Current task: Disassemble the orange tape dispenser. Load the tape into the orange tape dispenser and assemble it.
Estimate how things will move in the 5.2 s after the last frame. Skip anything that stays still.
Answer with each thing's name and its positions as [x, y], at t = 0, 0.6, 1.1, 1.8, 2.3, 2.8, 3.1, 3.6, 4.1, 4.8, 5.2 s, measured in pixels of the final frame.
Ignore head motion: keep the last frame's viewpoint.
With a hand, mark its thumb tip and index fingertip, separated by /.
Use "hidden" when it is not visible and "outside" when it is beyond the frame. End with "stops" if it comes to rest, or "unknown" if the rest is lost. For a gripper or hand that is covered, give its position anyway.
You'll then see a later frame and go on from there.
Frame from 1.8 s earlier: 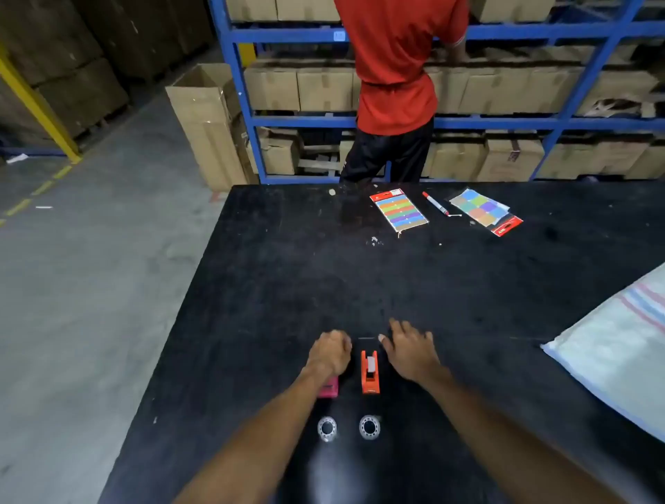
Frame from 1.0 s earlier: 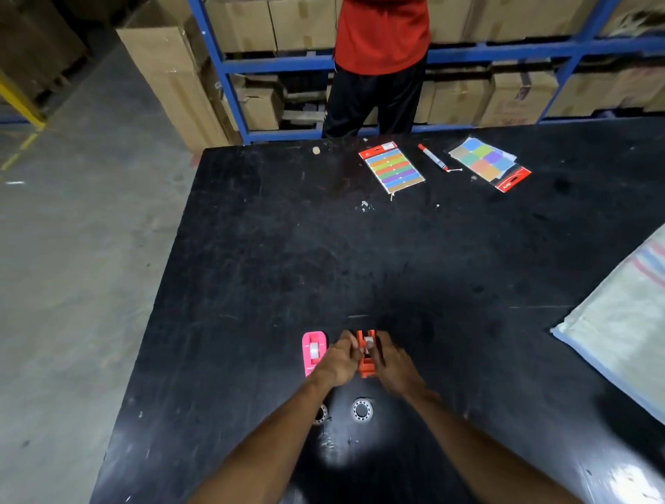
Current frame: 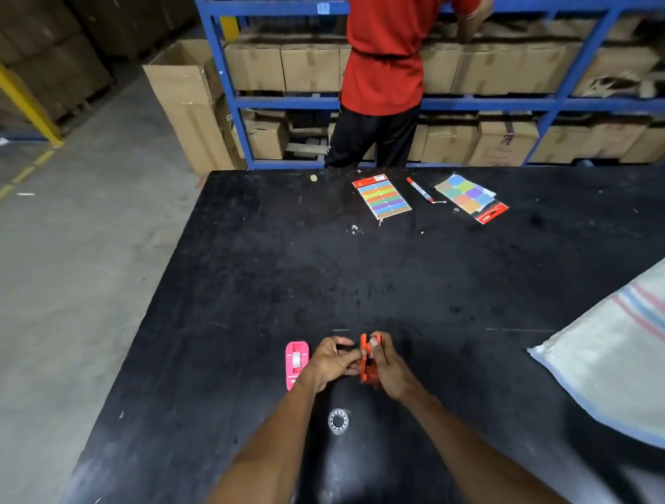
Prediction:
orange tape dispenser body: [372, 360] [367, 358] [372, 360] [393, 355] [398, 357] [399, 361] [400, 364] [423, 365] [424, 373] [389, 402] [383, 398]
orange dispenser side cover: [364, 357] [359, 356] [362, 361] [341, 377] [351, 371] [351, 376] [358, 384] stops
white tape core: [373, 343] [367, 340] [370, 348] [390, 341] [395, 343] [395, 348] [396, 349] [386, 376] [392, 405] stops
clear tape roll: [338, 421] [338, 421] [338, 421] [338, 421] [338, 421] [338, 421] [338, 421] [338, 421] [338, 421] [341, 420] [369, 388]
left hand: [364, 353]/[353, 346] [361, 350]/[364, 355] [369, 347]/[372, 360] [356, 368]/[332, 365] [359, 363]/[327, 344] [350, 344]/[332, 343] [389, 346]/[390, 340] [388, 388]/[389, 377] [390, 412]/[386, 388] [348, 432]/[341, 408] [376, 406]/[372, 381]
right hand: [374, 339]/[369, 342] [366, 333]/[364, 343] [373, 336]/[366, 342] [393, 328]/[386, 332] [398, 329]/[389, 333] [403, 333]/[388, 336] [404, 339]/[388, 333] [427, 341]/[416, 334] [427, 354]/[420, 342] [388, 383]/[382, 375] [381, 373]/[374, 372]

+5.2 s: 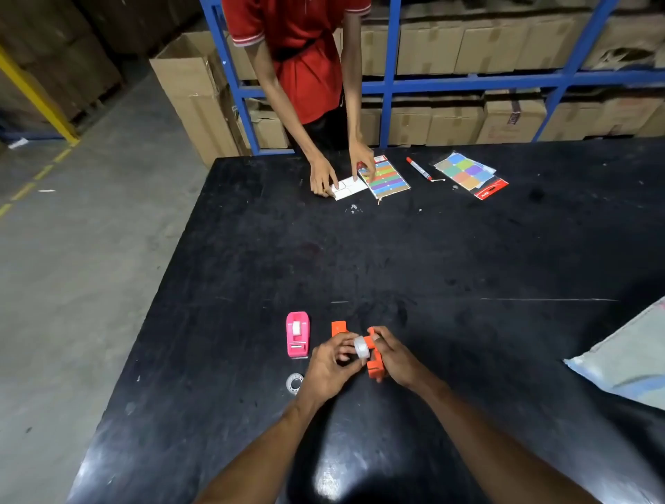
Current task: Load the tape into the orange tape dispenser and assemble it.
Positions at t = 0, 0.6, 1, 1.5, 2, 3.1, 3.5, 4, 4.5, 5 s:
orange tape dispenser body: [374, 356] [374, 348] [378, 340] [386, 337] [380, 327] [365, 323] [359, 322] [348, 323] [338, 313] [341, 321]
orange dispenser side cover: [339, 330] [339, 330] [341, 330] [366, 316] [365, 317] [355, 319] [346, 319] [335, 321] [325, 311] [330, 318]
clear tape roll: [362, 348] [370, 333] [375, 325] [383, 320] [377, 314] [362, 309] [354, 309] [341, 311] [332, 305] [335, 310]
left hand: [367, 362]/[363, 340] [370, 349]/[368, 321] [343, 333]/[336, 329] [372, 325]/[364, 317] [371, 322]/[367, 305] [357, 317]/[358, 304] [349, 314]/[351, 303] [336, 314]/[341, 304] [323, 308]/[328, 298] [328, 313]/[331, 303]
right hand: [373, 334]/[367, 334] [373, 326]/[363, 329] [379, 317]/[369, 314] [387, 313]/[378, 311] [382, 308]/[373, 303] [367, 303]/[359, 299] [356, 302]/[353, 292] [343, 306]/[343, 306] [331, 337]/[333, 340] [347, 315]/[343, 313]

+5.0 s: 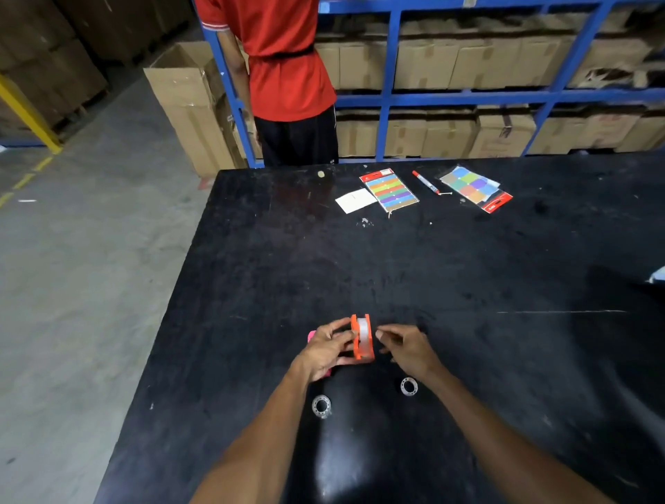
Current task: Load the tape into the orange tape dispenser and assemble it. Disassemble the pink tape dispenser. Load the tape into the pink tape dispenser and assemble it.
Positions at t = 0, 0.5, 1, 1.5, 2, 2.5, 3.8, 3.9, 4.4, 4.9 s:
orange dispenser side cover: [355, 338] [358, 353] [358, 352] [358, 348] stops
clear tape roll: [321, 406] [321, 406] [321, 406] [321, 406] [321, 406] [321, 406] [321, 406] [321, 406] [317, 401] [304, 365]
white tape core: [319, 347] [319, 347] [319, 347] [319, 347] [320, 345] [318, 342] [345, 398] stops
left hand: [359, 334]/[360, 323] [355, 350]/[362, 348] [351, 343]/[357, 346] [319, 374]/[306, 327] [318, 374]/[311, 328] [307, 367]/[305, 320] [298, 369]/[301, 366] [294, 372]/[298, 368] [291, 372]/[294, 370] [293, 366]/[299, 365]
right hand: [379, 335]/[373, 333] [371, 348]/[366, 350] [373, 344]/[367, 341] [327, 348]/[326, 338] [323, 349]/[322, 342] [320, 349]/[317, 348] [350, 402]/[342, 390] [351, 402]/[342, 384] [316, 408]/[315, 386] [300, 377]/[303, 357]

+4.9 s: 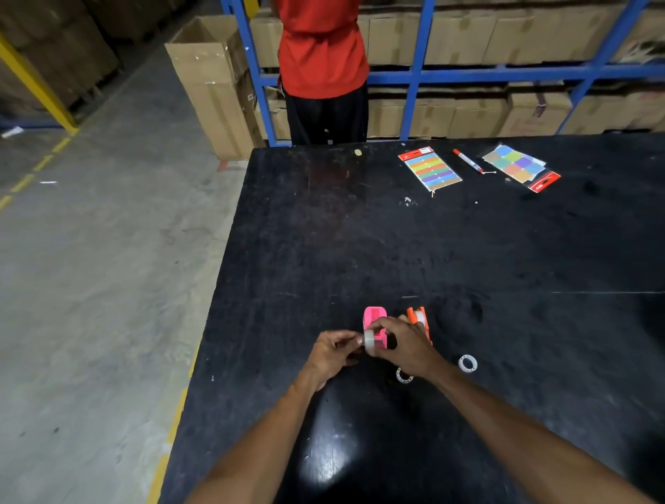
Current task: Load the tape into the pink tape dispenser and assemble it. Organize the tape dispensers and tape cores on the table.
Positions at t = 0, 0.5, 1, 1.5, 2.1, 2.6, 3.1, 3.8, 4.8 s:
white tape core: [468, 364] [468, 364] [468, 364] [468, 364] [468, 364] [468, 364] [468, 364] [468, 364] [462, 378]
clear tape roll: [370, 340] [373, 338] [378, 321] stops
left hand: [361, 340]/[365, 340] [366, 340]/[368, 337] [361, 331]/[359, 315] [363, 331]/[364, 309] [367, 331]/[368, 306] [363, 332]/[370, 306] [362, 328]/[371, 307] [365, 334]/[372, 305] [407, 380]/[415, 367]
right hand: [369, 351]/[370, 332] [373, 348]/[371, 327] [378, 327]/[376, 310] [378, 323]/[376, 310] [376, 321]/[374, 309] [381, 326]/[378, 316] [381, 339]/[382, 338] [385, 361]/[377, 351] [467, 386]/[462, 368]

